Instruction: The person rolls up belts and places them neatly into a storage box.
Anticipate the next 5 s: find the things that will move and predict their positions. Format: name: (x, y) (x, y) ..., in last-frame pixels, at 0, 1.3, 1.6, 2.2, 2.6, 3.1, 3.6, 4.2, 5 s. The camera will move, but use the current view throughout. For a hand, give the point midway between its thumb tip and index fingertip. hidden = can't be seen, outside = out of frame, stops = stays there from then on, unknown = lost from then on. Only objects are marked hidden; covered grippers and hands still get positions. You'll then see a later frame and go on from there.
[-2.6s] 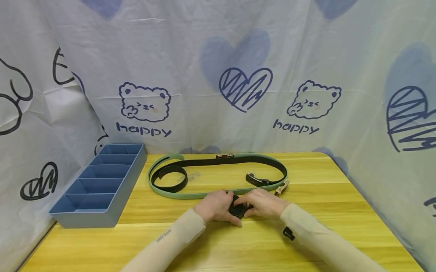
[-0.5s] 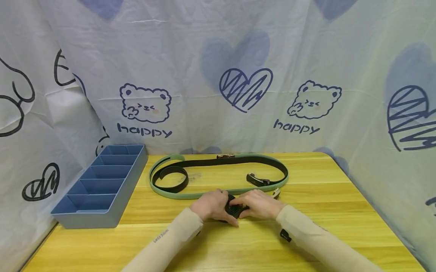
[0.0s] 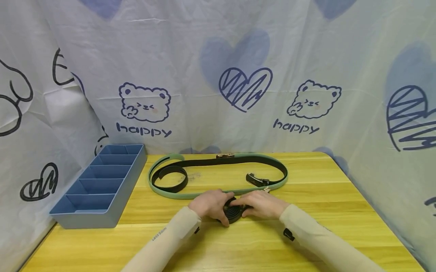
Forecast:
black belt with gold buckle: (233, 211) (233, 211) (232, 208) (234, 197) (233, 185) (231, 184) (230, 183) (227, 183) (205, 176)
left hand: (230, 207) (231, 211) (233, 204) (235, 189) (234, 175) (229, 171) (229, 176) (227, 179) (208, 171)
right hand: (233, 206) (234, 207) (237, 201) (237, 196) (235, 186) (232, 184) (230, 183) (227, 184) (226, 178)

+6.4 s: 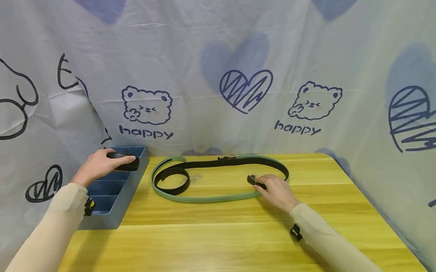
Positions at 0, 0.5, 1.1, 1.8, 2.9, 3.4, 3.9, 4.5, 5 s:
black belt with gold buckle: (123, 162) (116, 168) (117, 179) (117, 174) stops
green belt with gold buckle: (232, 197) (232, 197) (232, 197) (232, 197) (232, 197) (232, 198) (231, 201) (238, 192) (254, 191)
left hand: (127, 153) (123, 160) (120, 174) (119, 167) (157, 172) (161, 177) (155, 172) (153, 169) (158, 165)
right hand: (251, 181) (250, 182) (250, 182) (247, 184) (277, 169) (282, 168) (283, 169) (296, 179) (315, 184)

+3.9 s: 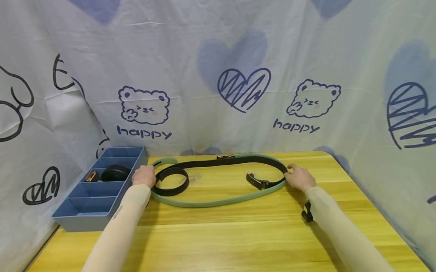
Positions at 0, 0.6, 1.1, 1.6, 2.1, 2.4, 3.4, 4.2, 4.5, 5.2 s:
green belt with gold buckle: (230, 201) (237, 191) (254, 190) (270, 218) (280, 228) (301, 217) (298, 194) (304, 188) (305, 188) (307, 193)
left hand: (154, 173) (152, 169) (156, 166) (182, 174) (193, 179) (197, 182) (206, 185) (207, 192) (203, 194) (197, 196)
right hand: (282, 167) (295, 177) (314, 182) unknown

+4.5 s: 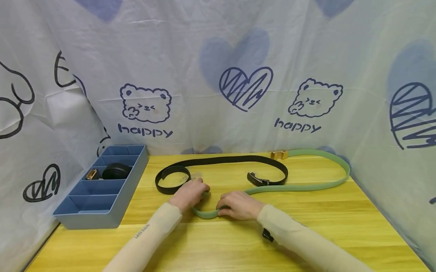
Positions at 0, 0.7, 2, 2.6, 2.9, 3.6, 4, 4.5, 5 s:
left hand: (204, 193) (198, 195) (192, 194) (195, 192) (196, 199) (198, 200) (199, 201) stops
right hand: (215, 208) (211, 200) (199, 196) (197, 196) (197, 195) (195, 200) (195, 199) (198, 198) (200, 198)

